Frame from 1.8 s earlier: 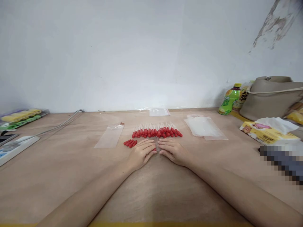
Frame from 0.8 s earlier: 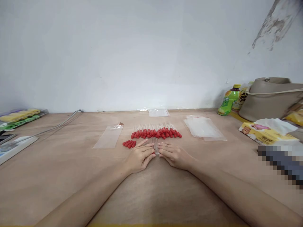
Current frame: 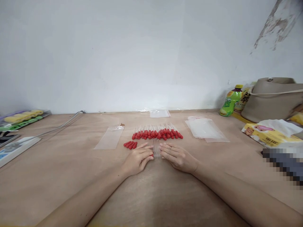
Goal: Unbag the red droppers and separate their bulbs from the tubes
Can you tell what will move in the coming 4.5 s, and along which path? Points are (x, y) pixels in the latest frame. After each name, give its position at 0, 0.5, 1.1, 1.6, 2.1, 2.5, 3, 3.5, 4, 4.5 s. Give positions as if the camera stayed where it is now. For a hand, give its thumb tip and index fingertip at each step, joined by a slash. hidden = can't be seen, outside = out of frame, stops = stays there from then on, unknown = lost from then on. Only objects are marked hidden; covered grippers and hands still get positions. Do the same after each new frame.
red dropper bulb: (151, 156) (144, 149) (125, 139) hidden hidden hidden (125, 142) stops
clear dropper tube: (160, 156) (163, 148) (164, 142) hidden hidden hidden hidden hidden hidden hidden
red dropper bulb: (134, 137) (134, 137) (134, 137) (134, 137) (134, 136) (136, 140) (152, 151) (154, 152) (154, 155) (139, 145)
clear dropper tube: hidden hidden hidden hidden hidden (144, 134) (161, 150) (160, 152) (159, 154) (159, 156)
left hand: (152, 158)/(155, 158) (146, 152)/(150, 151) (129, 137)/(126, 137) (131, 136)/(130, 135) (133, 132)/(132, 135) (138, 139)/(137, 139) (153, 154)/(153, 147) (155, 154)/(158, 149) (153, 157)/(158, 154) (152, 158)/(156, 157)
right hand: (166, 157)/(159, 155) (169, 151)/(162, 147) (170, 146)/(165, 146) (159, 154)/(160, 147) (160, 154)/(160, 145) (166, 146)/(165, 133) (163, 151)/(158, 148) (161, 155)/(157, 147) (163, 156)/(157, 153) (164, 157)/(158, 155)

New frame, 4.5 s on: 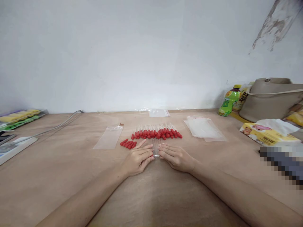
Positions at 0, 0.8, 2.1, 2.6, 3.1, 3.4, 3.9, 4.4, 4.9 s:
red dropper bulb: (139, 145) (121, 133) hidden (120, 140) (120, 140) (120, 140) (120, 140) (120, 140) hidden
clear dropper tube: (159, 156) (166, 141) hidden hidden hidden hidden hidden hidden hidden
red dropper bulb: (133, 137) (133, 137) (132, 136) (147, 149) (149, 151) (151, 153) (151, 154) (151, 155) (125, 137)
clear dropper tube: hidden hidden hidden (158, 150) (158, 152) (157, 153) (158, 155) (158, 156) (164, 146)
left hand: (152, 157)/(155, 157) (124, 134)/(124, 131) (132, 132)/(128, 135) (148, 150)/(145, 151) (152, 153)/(153, 149) (152, 154)/(155, 150) (151, 156)/(154, 155) (150, 157)/(154, 157) (133, 141)/(136, 139)
right hand: (164, 157)/(158, 155) (171, 144)/(167, 142) (164, 148)/(163, 146) (163, 152)/(162, 136) (160, 153)/(156, 151) (158, 156)/(155, 150) (160, 157)/(156, 156) (162, 157)/(157, 156) (167, 149)/(163, 145)

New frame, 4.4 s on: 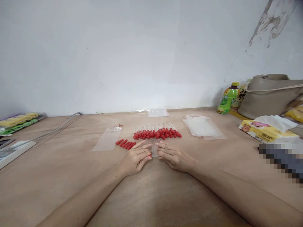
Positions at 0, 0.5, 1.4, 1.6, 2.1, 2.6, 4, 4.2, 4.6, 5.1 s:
red dropper bulb: (150, 156) (124, 139) hidden hidden hidden hidden hidden hidden hidden hidden
clear dropper tube: (158, 156) (163, 146) hidden hidden hidden hidden hidden hidden hidden hidden
red dropper bulb: (135, 136) hidden hidden (134, 136) (124, 138) (149, 149) (151, 157) (150, 157) (130, 146) (112, 136)
clear dropper tube: hidden hidden hidden hidden (134, 126) (158, 149) (157, 157) (158, 157) (160, 153) (160, 141)
left hand: (149, 157)/(153, 158) (132, 142)/(135, 139) (137, 137)/(137, 133) (139, 137)/(139, 133) (130, 133)/(132, 130) (144, 152)/(148, 150) (150, 159)/(155, 158) (150, 160)/(155, 158) (144, 157)/(148, 156) (118, 135)/(117, 132)
right hand: (161, 158)/(156, 156) (167, 149)/(162, 145) (145, 155)/(150, 150) (143, 157)/(150, 151) (157, 145)/(158, 139) (161, 153)/(157, 146) (162, 159)/(157, 159) (163, 159)/(157, 159) (168, 156)/(160, 154) (164, 145)/(159, 141)

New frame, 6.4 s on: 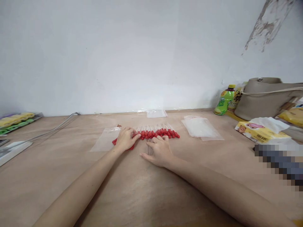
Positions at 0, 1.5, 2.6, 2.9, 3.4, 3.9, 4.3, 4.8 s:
red dropper bulb: (134, 135) (146, 155) (149, 160) (148, 160) (119, 136) (109, 138) hidden hidden
clear dropper tube: hidden (156, 154) (156, 159) (157, 160) (164, 147) (150, 144) hidden hidden
left hand: (140, 134)/(137, 135) (150, 159)/(153, 149) (150, 161)/(154, 159) (148, 162)/(151, 161) (120, 139)/(122, 134) (116, 138)/(114, 137) (134, 139)/(134, 138) (144, 131)/(141, 134)
right hand: (141, 155)/(148, 148) (158, 156)/(154, 154) (158, 160)/(155, 160) (162, 161)/(157, 159) (168, 151)/(161, 145) (152, 143)/(152, 145) (147, 147)/(149, 148) (144, 148)/(150, 145)

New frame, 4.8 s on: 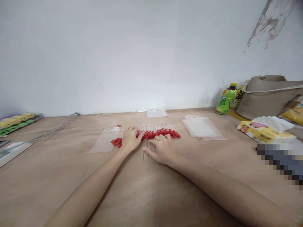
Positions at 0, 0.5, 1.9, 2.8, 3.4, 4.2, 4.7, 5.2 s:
red dropper bulb: (138, 134) (140, 148) (149, 157) (126, 143) (114, 136) hidden hidden hidden
clear dropper tube: hidden (152, 144) (155, 156) (163, 153) (150, 142) hidden hidden hidden
red dropper bulb: hidden (133, 137) (133, 137) (133, 137) (133, 137) (133, 137) (132, 137) (143, 152)
left hand: (144, 132)/(141, 134) (136, 151)/(137, 150) (149, 159)/(154, 155) (138, 156)/(142, 153) (115, 137)/(112, 135) (125, 140)/(124, 138) (133, 136)/(131, 138) (140, 154)/(141, 152)
right hand: (144, 149)/(150, 146) (167, 148)/(166, 136) (157, 159)/(152, 155) (168, 154)/(162, 150) (152, 144)/(151, 145) (153, 152)/(155, 145) (165, 151)/(164, 150) (163, 156)/(160, 140)

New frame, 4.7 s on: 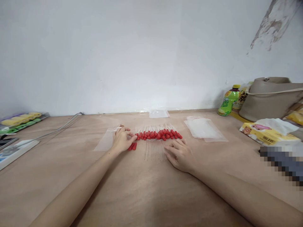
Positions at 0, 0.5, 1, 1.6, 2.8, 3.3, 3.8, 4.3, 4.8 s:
red dropper bulb: (134, 136) (145, 151) (149, 155) hidden (122, 136) hidden hidden hidden hidden
clear dropper tube: hidden (157, 148) (160, 155) (158, 157) (162, 145) (150, 145) (142, 145) hidden hidden
red-bulb dropper: hidden (136, 137) (136, 137) (136, 137) (136, 137) (136, 137) (136, 137) (135, 137) (145, 146)
left hand: (136, 136)/(133, 137) (142, 153)/(143, 151) (148, 159)/(151, 148) (152, 159)/(156, 155) (123, 138)/(126, 135) (124, 140)/(124, 140) (126, 138)/(125, 138) (136, 134)/(132, 138) (139, 147)/(139, 149)
right hand: (167, 151)/(165, 150) (165, 155)/(162, 140) (163, 155)/(161, 155) (160, 160)/(154, 154) (169, 150)/(163, 143) (152, 144)/(150, 145) (142, 153)/(147, 152) (145, 155)/(150, 148) (164, 153)/(164, 136)

